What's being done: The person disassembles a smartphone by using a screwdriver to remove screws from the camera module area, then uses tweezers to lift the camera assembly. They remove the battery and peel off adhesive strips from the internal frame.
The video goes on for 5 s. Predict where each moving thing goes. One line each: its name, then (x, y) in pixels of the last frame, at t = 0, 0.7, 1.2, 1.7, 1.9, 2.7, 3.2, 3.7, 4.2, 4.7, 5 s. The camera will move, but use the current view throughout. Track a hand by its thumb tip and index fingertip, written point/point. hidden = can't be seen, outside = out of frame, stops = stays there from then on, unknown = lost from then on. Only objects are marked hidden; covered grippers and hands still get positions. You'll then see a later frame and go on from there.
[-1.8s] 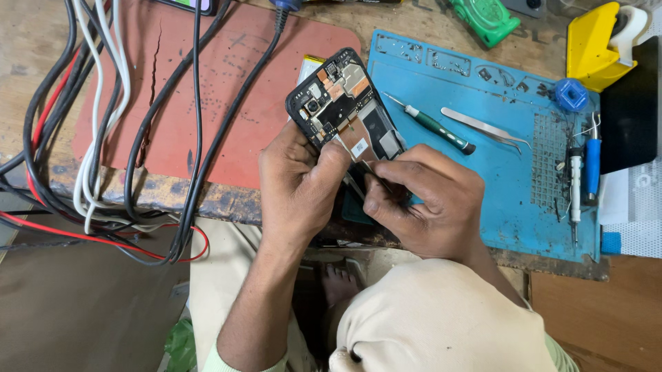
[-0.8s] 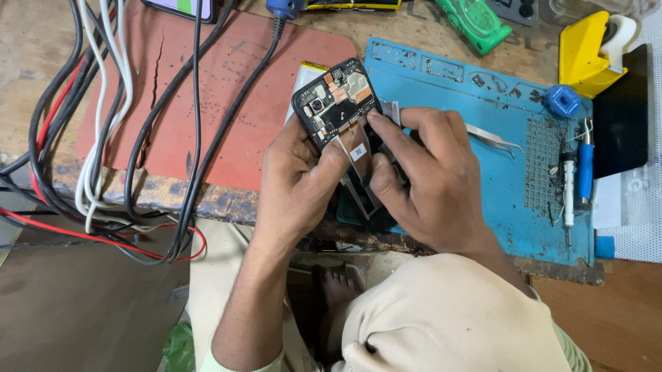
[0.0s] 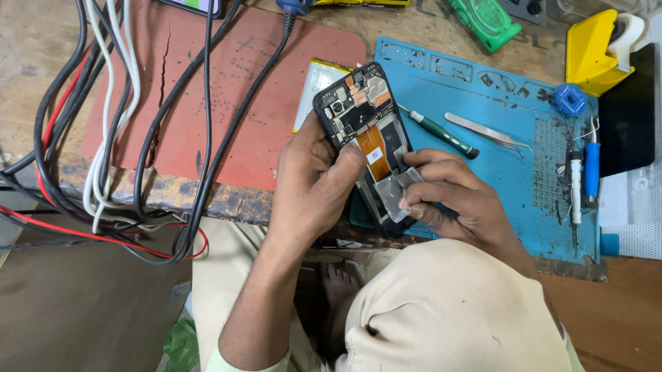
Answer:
opened smartphone: (369, 145) (374, 147) (360, 148) (360, 150) (376, 153) (377, 154) (379, 154) (348, 139) (342, 135) stops
large clear plastic film: (397, 194) (494, 137) (500, 152) (479, 223) hidden hidden hidden hidden hidden hidden hidden
flat metal pry blade: (412, 177) (516, 160) (606, 145) (536, 161) (434, 185) (388, 188) (392, 193) (400, 168) (390, 178) (421, 171) (411, 172)
left hand: (357, 146)/(359, 107) (361, 150)/(366, 115) (330, 143)/(337, 105) (353, 117)/(344, 87) (384, 126)/(364, 84) (387, 127)/(377, 90) (383, 132)/(371, 90) (350, 119)/(307, 84) (339, 119)/(300, 98) (342, 116)/(302, 90) (338, 113)/(300, 87)
right hand: (406, 217)/(405, 201) (532, 141)/(516, 136) (542, 193)/(583, 141) (506, 176)/(520, 163) (438, 196)/(456, 179) (391, 195)/(393, 184) (406, 207)/(395, 193) (404, 183)/(407, 157) (391, 193)/(396, 170) (411, 182)/(406, 166) (402, 189)/(385, 172)

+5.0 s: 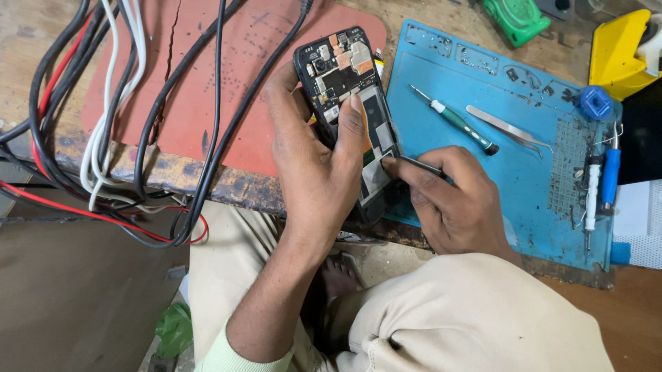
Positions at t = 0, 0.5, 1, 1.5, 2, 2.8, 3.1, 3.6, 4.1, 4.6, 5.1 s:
flat metal pry blade: (422, 166) (427, 151) (413, 151) (416, 154) (414, 155) (413, 158) (401, 166) (411, 153) (406, 146) (404, 152) (422, 148)
left hand: (352, 99)/(313, 69) (358, 94)/(315, 62) (363, 96)/(323, 62) (364, 96)/(324, 63) (365, 97)/(325, 65) (367, 96)/(327, 59) (368, 97)/(330, 58) (364, 95)/(325, 58) (365, 93)/(328, 49) (363, 92)/(326, 45) (361, 91)/(320, 49)
right hand: (410, 184)/(395, 165) (418, 166)/(420, 153) (422, 154)/(424, 140) (424, 161)/(428, 149) (422, 160)/(423, 147) (423, 163)/(427, 150) (412, 168)/(414, 153) (412, 176)/(407, 158) (400, 174)/(399, 153) (397, 175)/(404, 157) (417, 164)/(421, 155)

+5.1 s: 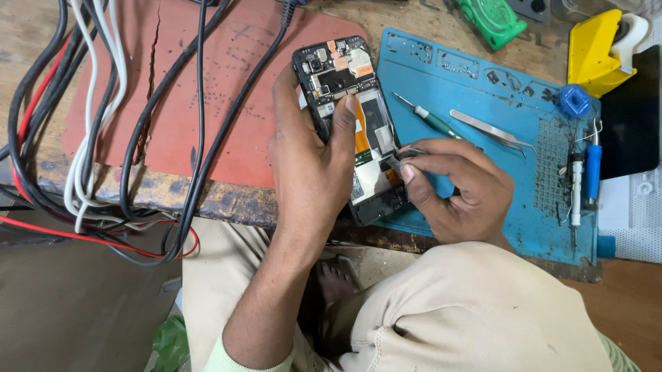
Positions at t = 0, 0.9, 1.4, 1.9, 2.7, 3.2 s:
opened smartphone: (352, 130) (331, 119) (313, 137) (326, 151) (336, 128) (336, 128)
flat metal pry blade: (410, 153) (499, 117) (501, 167) (502, 206) hidden hidden
small clear adhesive strip: (391, 165) (467, 124) hidden hidden hidden hidden
left hand: (346, 100)/(303, 60) (314, 100)/(272, 70) (270, 113)/(245, 27) (259, 109)/(341, 80) (279, 87)/(351, 79) (275, 86)/(349, 79)
right hand: (405, 169)/(409, 160) (483, 135)/(496, 128) (536, 252)/(548, 241) (513, 212)/(525, 189) (390, 197)/(388, 165) (387, 200)/(382, 169)

